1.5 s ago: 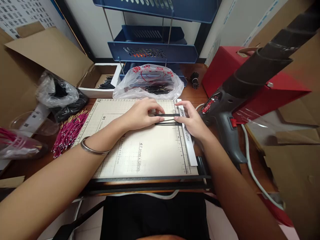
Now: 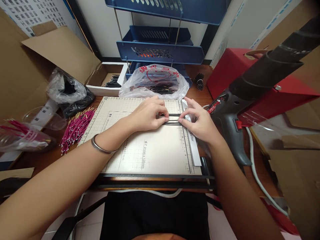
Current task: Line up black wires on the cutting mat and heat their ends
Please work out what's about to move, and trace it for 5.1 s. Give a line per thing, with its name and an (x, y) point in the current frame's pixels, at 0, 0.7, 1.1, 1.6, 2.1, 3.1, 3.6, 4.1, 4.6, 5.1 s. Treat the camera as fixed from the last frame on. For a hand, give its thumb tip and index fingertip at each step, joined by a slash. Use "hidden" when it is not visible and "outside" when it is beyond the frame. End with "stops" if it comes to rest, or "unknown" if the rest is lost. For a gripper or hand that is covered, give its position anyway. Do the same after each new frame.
short black wire: (173, 121) (172, 116) (172, 115) (172, 115) (174, 113) (175, 109) (174, 110) (173, 114) hidden hidden
left hand: (167, 119)/(165, 122) (171, 115)/(169, 118) (171, 115)/(168, 118) (170, 114)/(169, 118) (170, 112)/(171, 116) (172, 109)/(168, 113) (172, 111)/(166, 114) (170, 115)/(164, 118) (164, 103)/(159, 110) (165, 114)/(161, 116)
right hand: (178, 120)/(179, 121) (175, 118)/(173, 117) (175, 117)/(173, 117) (175, 117)/(173, 116) (178, 113)/(176, 115) (180, 111)/(179, 112) (181, 113)/(179, 114) (181, 116)/(180, 117) (178, 117)/(176, 118) (179, 118)/(178, 119)

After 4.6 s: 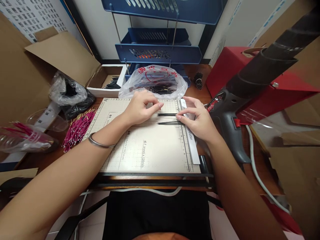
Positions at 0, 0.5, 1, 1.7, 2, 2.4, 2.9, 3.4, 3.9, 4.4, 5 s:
left hand: (163, 103)/(158, 110) (164, 114)/(160, 115) (164, 118)/(162, 121) (165, 116)/(161, 117) (164, 116)/(161, 117) (164, 115)/(162, 116) (166, 115)/(161, 116) (168, 112)/(162, 116) (166, 117)/(160, 118) (164, 112)/(163, 110) (165, 113)/(161, 114)
right hand: (177, 117)/(175, 117) (178, 118)/(177, 118) (178, 117)/(178, 118) (181, 116)/(180, 108) (181, 117)/(180, 107) (180, 119)/(179, 120) (178, 122)/(178, 124) (178, 119)/(179, 120) (178, 116)/(177, 118) (177, 117)/(177, 117) (177, 123)/(178, 124)

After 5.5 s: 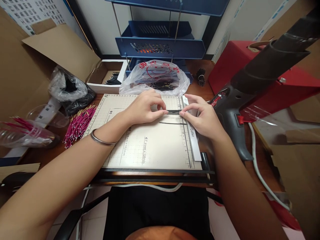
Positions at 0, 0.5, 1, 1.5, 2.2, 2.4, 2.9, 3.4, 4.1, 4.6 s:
left hand: (169, 112)/(163, 114) (167, 112)/(164, 114) (167, 111)/(167, 112) (168, 109)/(167, 112) (173, 113)/(167, 116) (174, 114)/(166, 119) (176, 113)/(166, 118) (176, 111)/(163, 115) (168, 107)/(163, 111) (167, 109)/(164, 113)
right hand: (180, 113)/(180, 114) (179, 114)/(180, 113) (180, 112)/(179, 112) (180, 112)/(179, 112) (177, 115)/(176, 116) (173, 116)/(173, 118) (173, 117)/(172, 118) (179, 113)/(181, 114) (178, 118)/(178, 116) (179, 117)/(180, 116)

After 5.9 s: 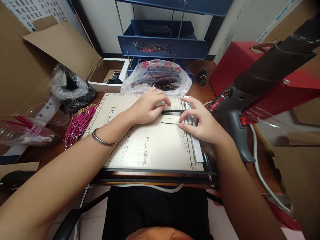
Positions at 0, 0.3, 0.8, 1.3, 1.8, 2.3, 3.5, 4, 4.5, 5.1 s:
short black wire: (171, 123) (170, 120) (171, 120) (171, 120) (171, 120) (171, 120) (171, 120) (172, 116) (173, 115) hidden
left hand: (163, 106)/(168, 108) (163, 107)/(168, 108) (160, 114)/(158, 113) (161, 114)/(159, 116) (164, 113)/(163, 114) (167, 110)/(166, 115) (164, 106)/(158, 110) (165, 111)/(157, 111) (169, 110)/(163, 113) (170, 110)/(167, 113)
right hand: (179, 125)/(180, 124) (178, 121)/(178, 122) (182, 114)/(182, 115) (182, 114)/(182, 115) (182, 114)/(181, 115) (182, 111)/(182, 113) (181, 116)/(181, 118) (182, 114)/(182, 114) (181, 113)/(180, 115) (180, 112)/(178, 113)

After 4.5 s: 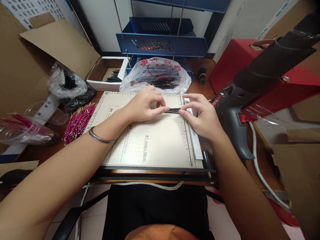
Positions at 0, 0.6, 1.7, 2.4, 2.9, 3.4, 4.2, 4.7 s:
left hand: (169, 108)/(163, 111) (169, 108)/(167, 111) (171, 110)/(172, 113) (172, 110)/(171, 114) (174, 110)/(174, 115) (173, 110)/(175, 113) (172, 107)/(172, 109) (171, 103)/(169, 106)
right hand: (181, 112)/(180, 113) (180, 110)/(178, 111) (178, 112)/(176, 113) (178, 112)/(176, 115) (179, 111)/(178, 114) (180, 111)/(179, 114) (181, 109)/(180, 113) (184, 106)/(182, 110)

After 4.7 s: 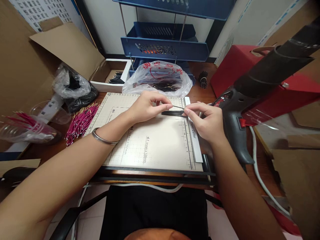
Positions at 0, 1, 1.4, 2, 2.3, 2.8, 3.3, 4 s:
left hand: (173, 106)/(171, 109) (166, 102)/(167, 102) (154, 106)/(163, 100) (156, 113)/(171, 102) (158, 113)/(172, 104) (159, 111)/(172, 104) (158, 115)/(172, 105) (160, 111)/(172, 105)
right hand: (185, 109)/(184, 113) (182, 117)/(181, 119) stops

